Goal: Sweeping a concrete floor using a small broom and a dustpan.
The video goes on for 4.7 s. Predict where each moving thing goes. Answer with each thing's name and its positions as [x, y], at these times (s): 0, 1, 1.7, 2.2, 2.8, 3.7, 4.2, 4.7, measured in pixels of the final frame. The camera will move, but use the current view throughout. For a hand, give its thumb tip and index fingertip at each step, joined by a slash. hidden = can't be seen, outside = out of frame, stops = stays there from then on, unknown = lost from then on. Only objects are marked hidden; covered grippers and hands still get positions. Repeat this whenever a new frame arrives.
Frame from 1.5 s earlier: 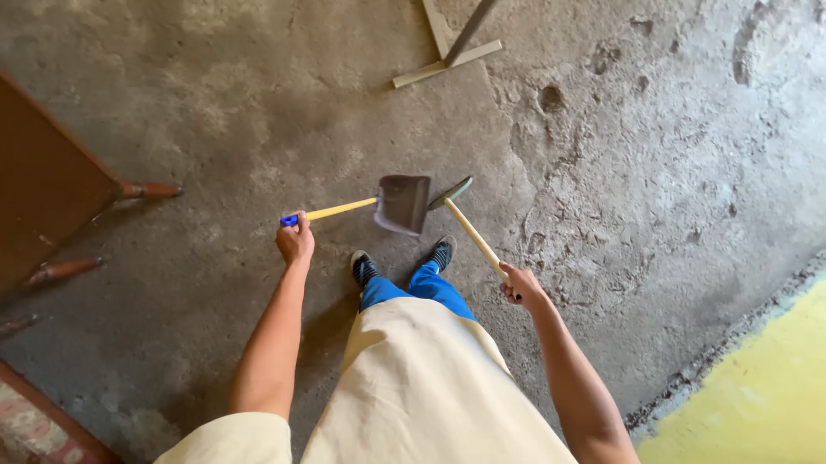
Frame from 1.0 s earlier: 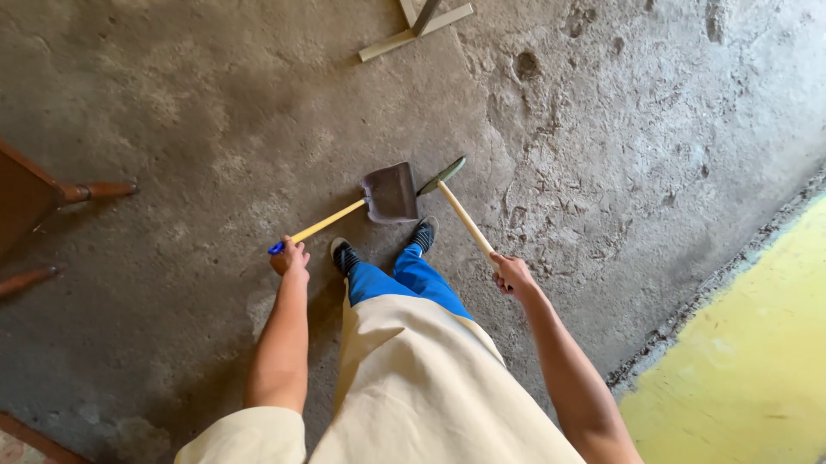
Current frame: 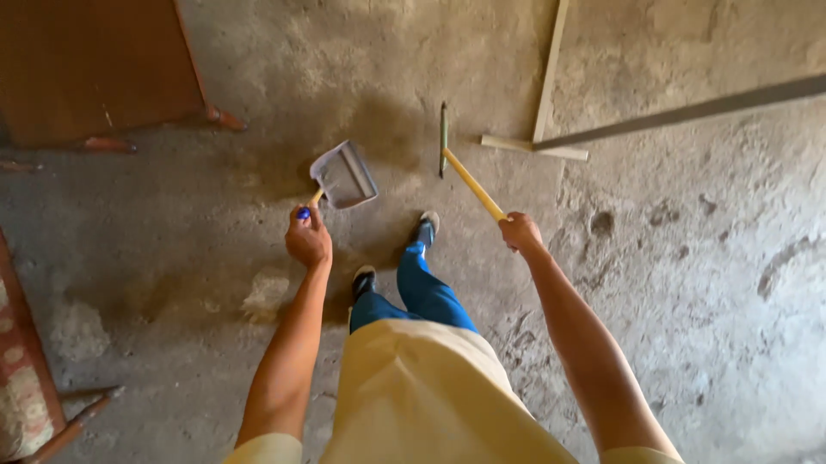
dark dustpan with long yellow handle: [342, 178] [324, 136] [283, 127] [276, 132] [240, 151] [210, 172] [208, 182] [253, 177]
small green broom with pale yellow handle: [470, 182] [385, 170] [386, 157] [367, 154] [371, 177] [358, 119] [242, 207] [385, 180]
left hand: [312, 202]/[303, 205] [305, 153]/[300, 155] [264, 155]/[263, 154] [243, 161]/[241, 159] [228, 177]/[224, 177] [179, 209]/[178, 209] [179, 220]/[178, 221] [205, 200]/[206, 203]
right hand: [503, 222]/[501, 221] [436, 214]/[438, 202] [401, 209]/[407, 206] [405, 213]/[412, 203] [383, 228]/[392, 226] [381, 162]/[391, 155] [299, 223]/[302, 220] [419, 242]/[422, 231]

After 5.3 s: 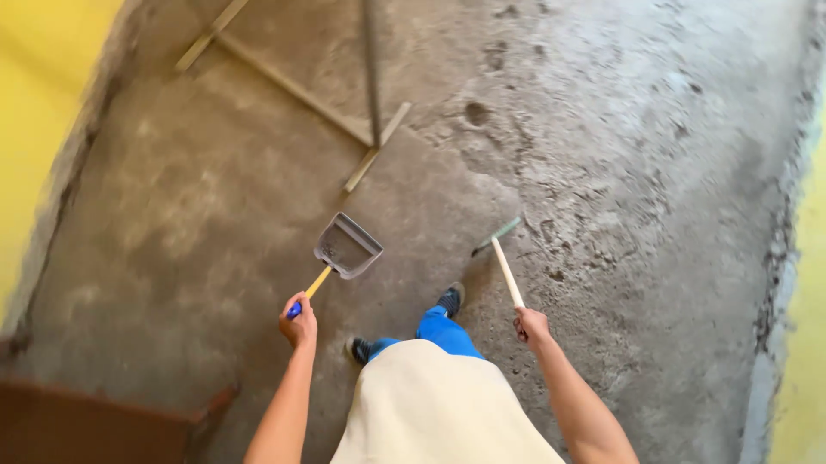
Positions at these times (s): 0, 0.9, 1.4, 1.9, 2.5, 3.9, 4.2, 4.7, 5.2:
dark dustpan with long yellow handle: [346, 249] [600, 119] [645, 71] [692, 20] outside outside outside outside outside
small green broom with pale yellow handle: [506, 269] [620, 253] [644, 215] [699, 143] [796, 60] outside outside outside outside
left hand: [302, 294]/[302, 294] [525, 103]/[525, 107] [606, 35]/[599, 42] outside outside outside outside outside outside
right hand: [514, 305]/[513, 313] [620, 281]/[611, 286] [635, 233]/[625, 237] [696, 161]/[685, 165] [788, 83]/[776, 88] outside outside outside outside

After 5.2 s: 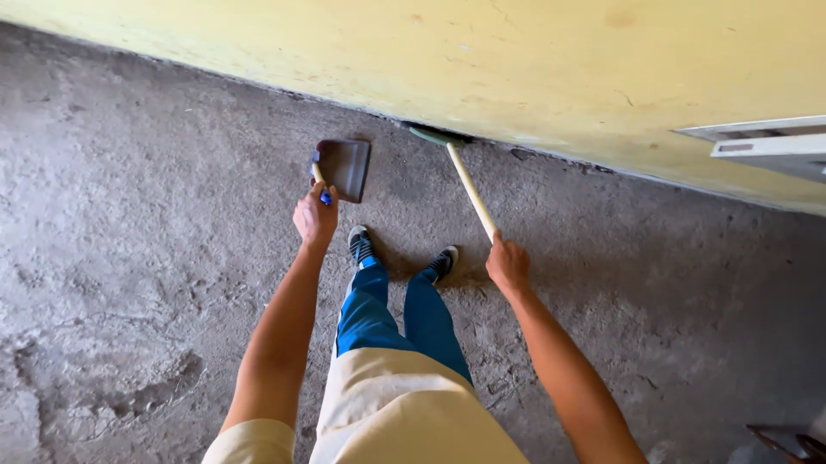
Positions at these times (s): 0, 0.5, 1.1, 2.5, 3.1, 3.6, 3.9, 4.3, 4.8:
dark dustpan with long yellow handle: [339, 170] [334, 173] [333, 172] [324, 167] [294, 177] [284, 176] [280, 174] [289, 170] [295, 174]
small green broom with pale yellow handle: [470, 187] [450, 192] [442, 210] [377, 218] [426, 221] [357, 210] [377, 210] [400, 207] [393, 220]
left hand: [333, 188]/[324, 184] [321, 191]/[313, 188] [333, 190]/[325, 186] [332, 189]/[326, 184] [266, 191]/[262, 190] [262, 190]/[261, 190] [264, 188]/[263, 188] [273, 185]/[269, 185] [274, 194]/[272, 193]
right hand: [493, 247]/[497, 229] [489, 258]/[490, 240] [488, 274]/[489, 254] [422, 273]/[420, 275] [450, 266]/[447, 271] [402, 261]/[399, 262] [402, 257]/[401, 267] [439, 270]/[439, 266] [414, 270]/[411, 280]

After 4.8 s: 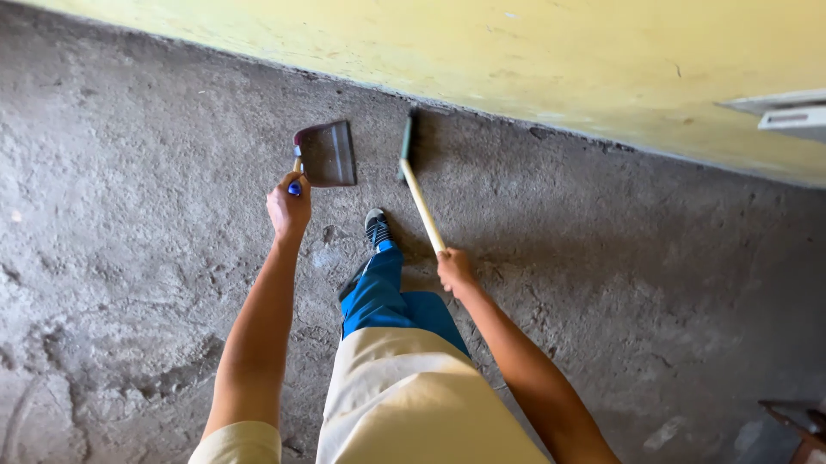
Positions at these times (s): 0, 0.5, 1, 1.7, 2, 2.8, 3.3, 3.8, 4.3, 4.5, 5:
dark dustpan with long yellow handle: [323, 155] [321, 169] [296, 180] [203, 149] [191, 143] [125, 116] [117, 116] [100, 113] [82, 119] [73, 126] [67, 134]
small green broom with pale yellow handle: [419, 201] [434, 220] [436, 229] [296, 214] [301, 200] [383, 176] [280, 162] [254, 142] [227, 135] [234, 102] [241, 159]
left hand: [303, 176]/[301, 175] [304, 181]/[301, 179] [254, 195]/[252, 191] [192, 167]/[191, 167] [182, 162]/[181, 163] [82, 148]/[85, 149] [77, 136]/[80, 139] [56, 144]/[63, 145] [42, 152]/[47, 153] [33, 159]/[39, 161] [20, 174]/[25, 173]
right hand: [441, 252]/[439, 262] [452, 270]/[452, 268] [450, 285]/[447, 290] [320, 267]/[324, 269] [319, 270]/[327, 262] [392, 217]/[387, 230] [313, 229]/[324, 226] [291, 208]/[306, 196] [277, 172]/[284, 163] [285, 163]/[293, 141] [291, 203]/[300, 188]

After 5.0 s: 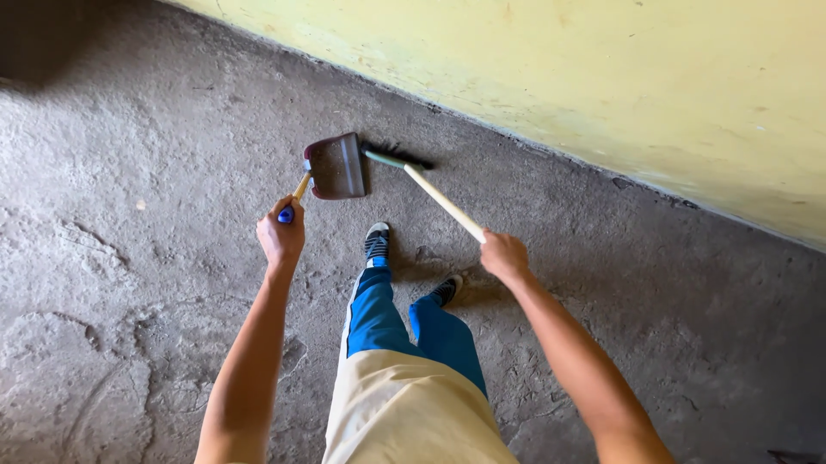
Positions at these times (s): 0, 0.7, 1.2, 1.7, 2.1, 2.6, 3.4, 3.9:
dark dustpan with long yellow handle: [333, 168] [340, 188] [357, 177] [359, 180] [359, 177] [345, 178] [310, 188] [278, 177]
small green broom with pale yellow handle: [441, 198] [454, 227] [470, 233] [438, 218] [413, 229] [462, 242] [389, 244] [330, 239]
left hand: [294, 199]/[291, 197] [314, 209]/[311, 207] [353, 198]/[350, 197] [350, 198]/[347, 195] [351, 200]/[348, 197] [310, 194]/[308, 189] [297, 197]/[295, 197] [272, 200]/[270, 199]
right hand: [488, 244]/[490, 230] [495, 284]/[497, 265] [470, 280]/[469, 286] [459, 281]/[454, 281] [432, 279]/[428, 282] [472, 298]/[467, 300] [398, 313]/[395, 310] [352, 301]/[348, 299]

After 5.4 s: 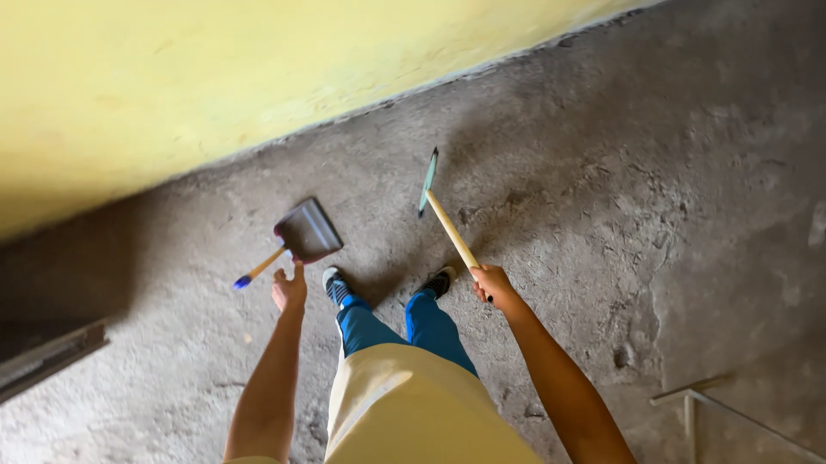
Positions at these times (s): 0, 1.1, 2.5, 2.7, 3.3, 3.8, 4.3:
small green broom with pale yellow handle: [448, 227] [653, 256] outside outside [819, 1] [793, 7] [792, 1]
left hand: [301, 259]/[279, 267] [586, 178]/[575, 181] [778, 62]/[766, 69] [786, 44]/[769, 53] [802, 59]/[784, 67] [814, 89]/[799, 96] [813, 68]/[797, 76]
right hand: [470, 266]/[471, 273] [647, 287]/[635, 292] outside outside outside outside/[819, 27] [809, 15]/[817, 16]

